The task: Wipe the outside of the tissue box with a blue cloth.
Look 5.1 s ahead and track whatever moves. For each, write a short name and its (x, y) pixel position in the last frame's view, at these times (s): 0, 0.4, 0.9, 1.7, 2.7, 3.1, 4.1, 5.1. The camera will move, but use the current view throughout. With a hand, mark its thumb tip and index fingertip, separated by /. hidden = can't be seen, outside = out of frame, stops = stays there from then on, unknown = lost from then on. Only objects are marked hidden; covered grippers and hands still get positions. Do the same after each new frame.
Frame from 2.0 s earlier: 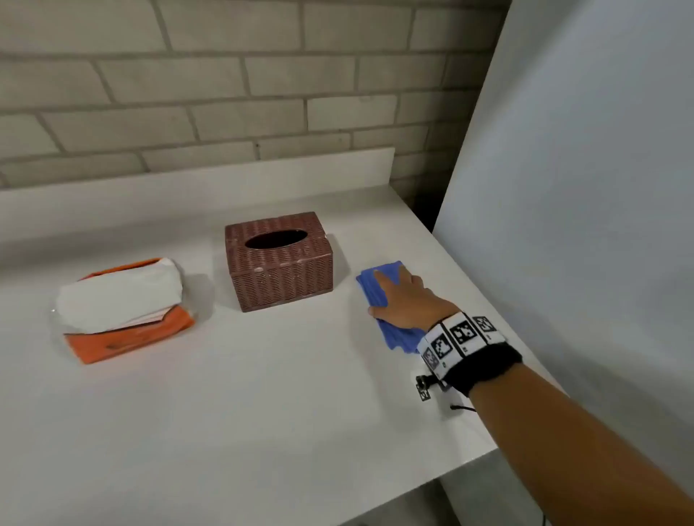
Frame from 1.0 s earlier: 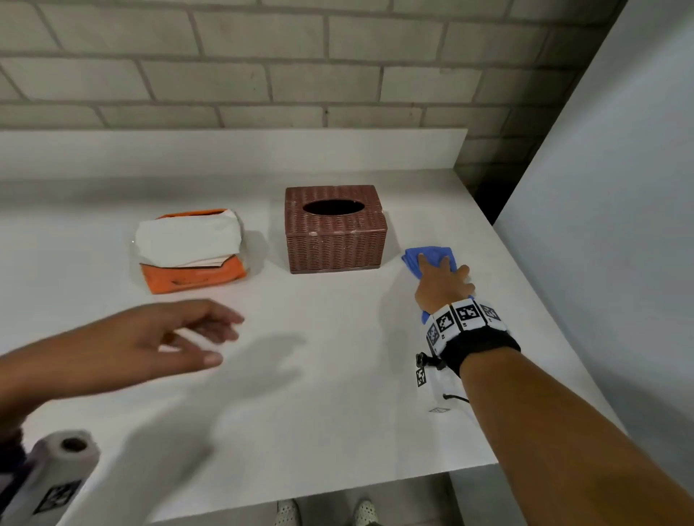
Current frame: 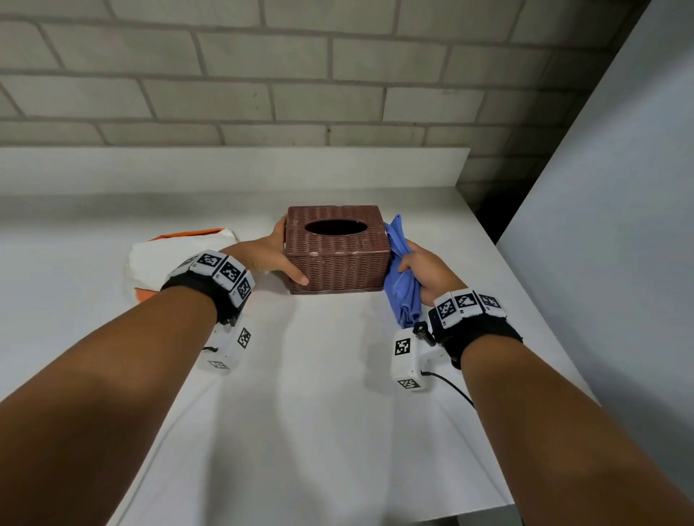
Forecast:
blue cloth: (400, 277) (413, 254) (352, 223) (349, 222) (364, 226) (386, 244) (383, 262) (340, 210)
brown woven tissue box: (336, 248) (346, 243) (326, 234) (328, 230) (330, 232) (337, 231) (341, 228) (319, 227)
left hand: (307, 288)/(303, 218) (315, 223)/(323, 233) (299, 209)/(319, 221) (305, 201)/(320, 222) (304, 201)/(315, 231) (311, 201)/(295, 179) (388, 224)/(321, 188) (305, 209)/(303, 197)
right hand: (401, 272)/(383, 243) (410, 237)/(389, 217) (338, 207)/(352, 182) (352, 200)/(361, 179) (370, 200)/(381, 179) (398, 213)/(381, 214) (396, 237)/(374, 239) (340, 196)/(346, 159)

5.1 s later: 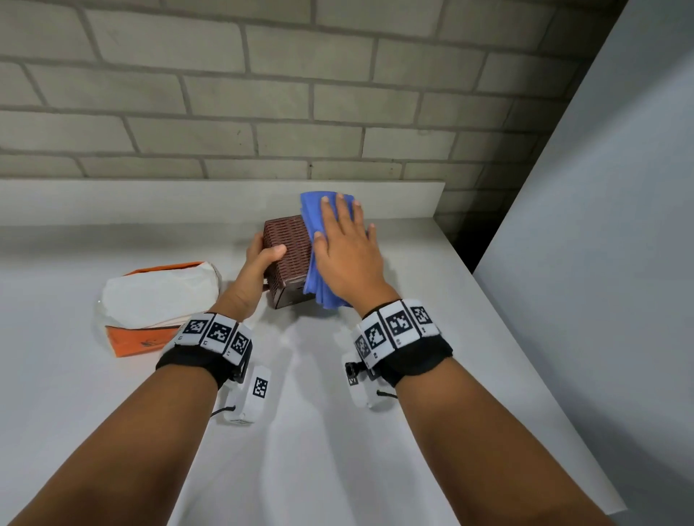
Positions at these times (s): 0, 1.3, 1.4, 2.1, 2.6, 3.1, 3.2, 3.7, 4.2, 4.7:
blue cloth: (320, 244) (353, 268) (341, 265) (335, 266) (321, 264) (354, 278) (357, 281) (385, 295) (360, 269) (327, 253)
brown woven tissue box: (299, 260) (310, 257) (305, 259) (306, 281) (307, 281) (314, 279) (314, 278) (322, 271) (327, 269) (308, 276)
flat brown tissue box lid: hidden hidden hidden hidden hidden (305, 312) (306, 312) (324, 307) hidden hidden
left hand: (285, 244)/(285, 231) (280, 257)/(274, 223) (273, 245)/(265, 221) (283, 259)/(292, 264) (286, 256)/(295, 264) (304, 252)/(311, 263) (300, 255)/(309, 261) (287, 249)/(302, 248) (328, 239)/(287, 238) (317, 250)/(312, 253)
right hand: (320, 231)/(325, 196) (359, 239)/(367, 213) (347, 245)/(359, 216) (334, 249)/(344, 218) (312, 260)/(324, 224) (364, 243)/(372, 225) (368, 244)/(367, 232) (386, 253)/(364, 257) (373, 237)/(397, 217) (327, 246)/(341, 207)

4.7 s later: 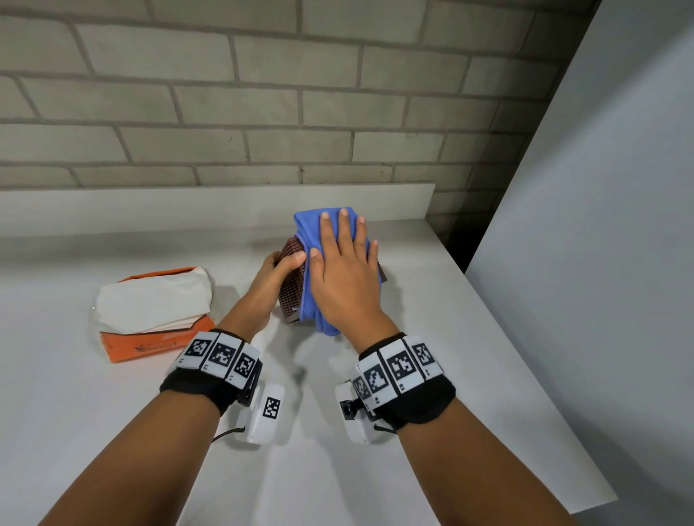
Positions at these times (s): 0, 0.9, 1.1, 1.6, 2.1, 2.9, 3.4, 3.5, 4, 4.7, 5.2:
blue cloth: (317, 255) (335, 321) (345, 322) (367, 311) (361, 304) (321, 268) (335, 277) (329, 272) (367, 290) (359, 314) (360, 310)
brown woven tissue box: (298, 278) (324, 271) (325, 277) (315, 289) (316, 288) (311, 290) (323, 287) (328, 287) (318, 288) (317, 289) (310, 278)
left hand: (306, 252)/(303, 256) (320, 283)/(278, 241) (314, 305)/(258, 248) (293, 329)/(279, 245) (297, 320)/(289, 258) (295, 318)/(285, 253) (302, 316)/(290, 254) (304, 315)/(286, 252) (300, 320)/(290, 255) (301, 323)/(292, 260) (282, 247)/(297, 264)
right hand: (316, 247)/(329, 209) (346, 273)/(372, 278) (357, 277)/(369, 276) (360, 273)/(356, 279) (359, 266)/(365, 282) (290, 255)/(293, 236) (287, 269)/(299, 247) (273, 265)/(283, 243) (350, 249)/(345, 241) (370, 266)/(361, 267) (354, 259)/(348, 257)

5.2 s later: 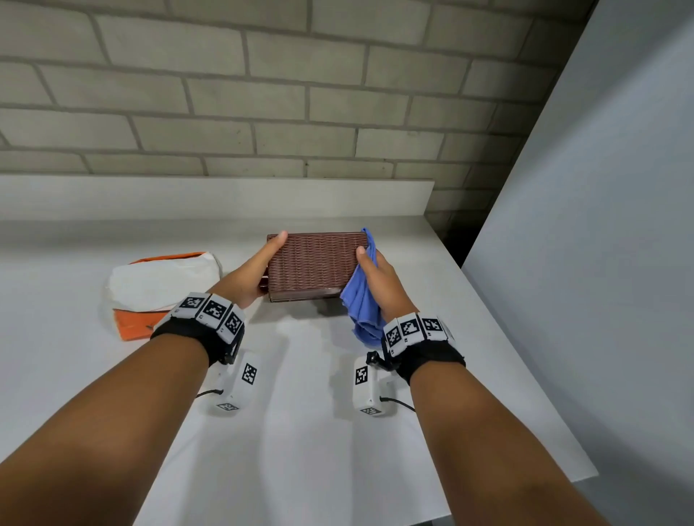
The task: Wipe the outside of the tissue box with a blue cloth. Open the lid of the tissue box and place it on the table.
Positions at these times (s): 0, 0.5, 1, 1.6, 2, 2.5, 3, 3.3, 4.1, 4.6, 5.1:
blue cloth: (361, 296) (374, 282) (358, 270) (344, 244) (341, 245) (341, 243) (302, 235) (333, 232) (338, 253) (390, 298) (392, 304)
brown woven tissue box: (314, 265) (327, 274) (322, 274) (318, 266) (316, 267) (316, 268) (322, 268) (312, 276) (316, 278) stops
flat brown tissue box lid: (306, 294) (327, 301) (321, 300) (318, 265) (317, 265) (315, 261) (343, 248) (303, 256) (317, 255) stops
left hand: (288, 233)/(301, 251) (312, 304)/(292, 241) (304, 286)/(301, 253) (303, 259)/(274, 225) (310, 317)/(278, 228) (309, 305)/(282, 232) (308, 301)/(286, 232) (299, 301)/(287, 243) (299, 304)/(287, 246) (294, 307)/(286, 245) (295, 309)/(286, 243)
right hand: (357, 247)/(350, 246) (365, 238)/(360, 259) (374, 236)/(371, 232) (343, 236)/(348, 208) (344, 233)/(348, 207) (335, 249)/(342, 219) (280, 247)/(283, 223) (315, 240)/(325, 221) (347, 235)/(352, 222) (398, 270)/(406, 267) (390, 288)/(400, 268)

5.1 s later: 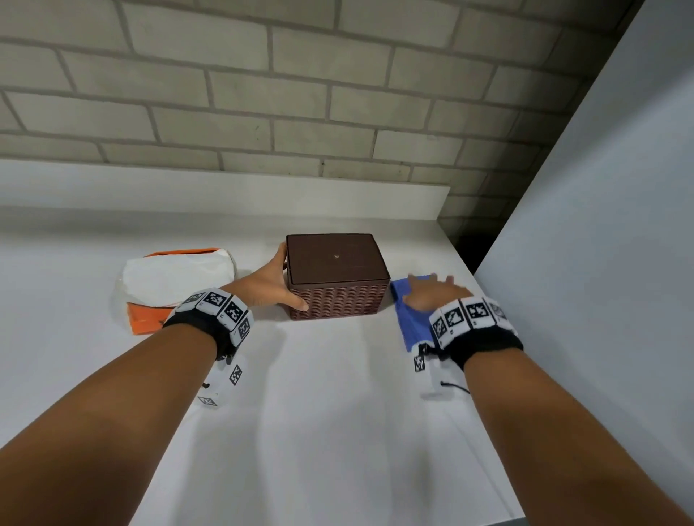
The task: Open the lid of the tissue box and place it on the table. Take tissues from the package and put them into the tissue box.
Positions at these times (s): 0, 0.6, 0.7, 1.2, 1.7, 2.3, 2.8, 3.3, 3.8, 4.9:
brown woven tissue box: (336, 282) (315, 291) (312, 292) (312, 293) (318, 290) (330, 277) (320, 286) stops
flat brown tissue box lid: (336, 257) (296, 258) (293, 258) (295, 259) (298, 254) (350, 229) (371, 296) (346, 375) (341, 372) (202, 453)
stack of white tissues: (177, 277) (177, 277) (177, 277) (177, 277) (177, 277) (177, 277) (177, 277) (177, 277) (177, 277) (143, 282)
left hand: (309, 311)/(301, 243) (301, 313)/(298, 241) (302, 312)/(297, 239) (301, 313)/(294, 251) (298, 314)/(295, 251) (296, 311)/(289, 241) (292, 316)/(268, 245) (284, 307)/(265, 260) (235, 309)/(241, 289) (125, 294)/(127, 307)
right hand: (405, 294)/(415, 274) (308, 303)/(283, 236) (307, 301)/(280, 236) (308, 299)/(284, 259) (305, 299)/(283, 256) (324, 261)/(311, 205) (380, 259)/(385, 215) (388, 361)/(377, 305) (367, 385)/(378, 320) (146, 307)/(146, 295)

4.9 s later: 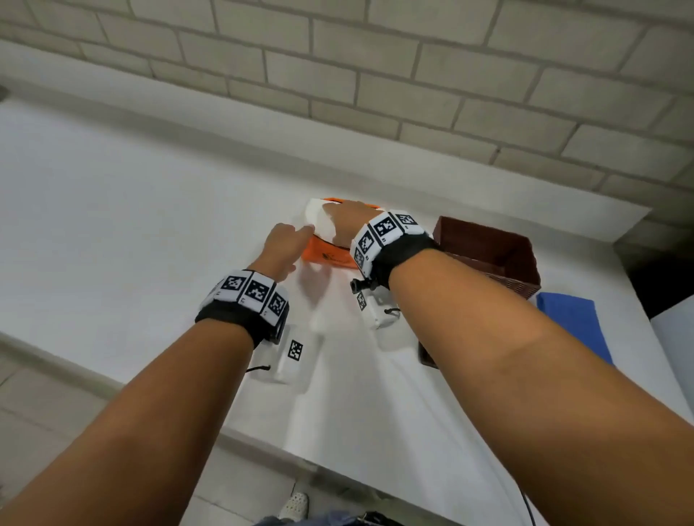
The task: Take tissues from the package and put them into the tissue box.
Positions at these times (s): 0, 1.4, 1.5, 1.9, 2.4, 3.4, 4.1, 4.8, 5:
stack of white tissues: (329, 218) (332, 214) (330, 208) (366, 174) (422, 191) (491, 213) (485, 244) (481, 250) hidden
left hand: (311, 224)/(307, 235) (310, 220)/(297, 229) (305, 223)/(293, 235) (313, 214)/(289, 212) (431, 162)/(441, 167) (496, 175)/(474, 182) (459, 221)/(463, 213) (445, 234)/(449, 222) unknown
right hand: (329, 238)/(326, 229) (335, 223)/(334, 206) (337, 215)/(336, 197) (380, 166)/(385, 154) (428, 154)/(414, 169) (505, 203)/(515, 189) (517, 238)/(513, 242) (515, 254)/(521, 260) unknown

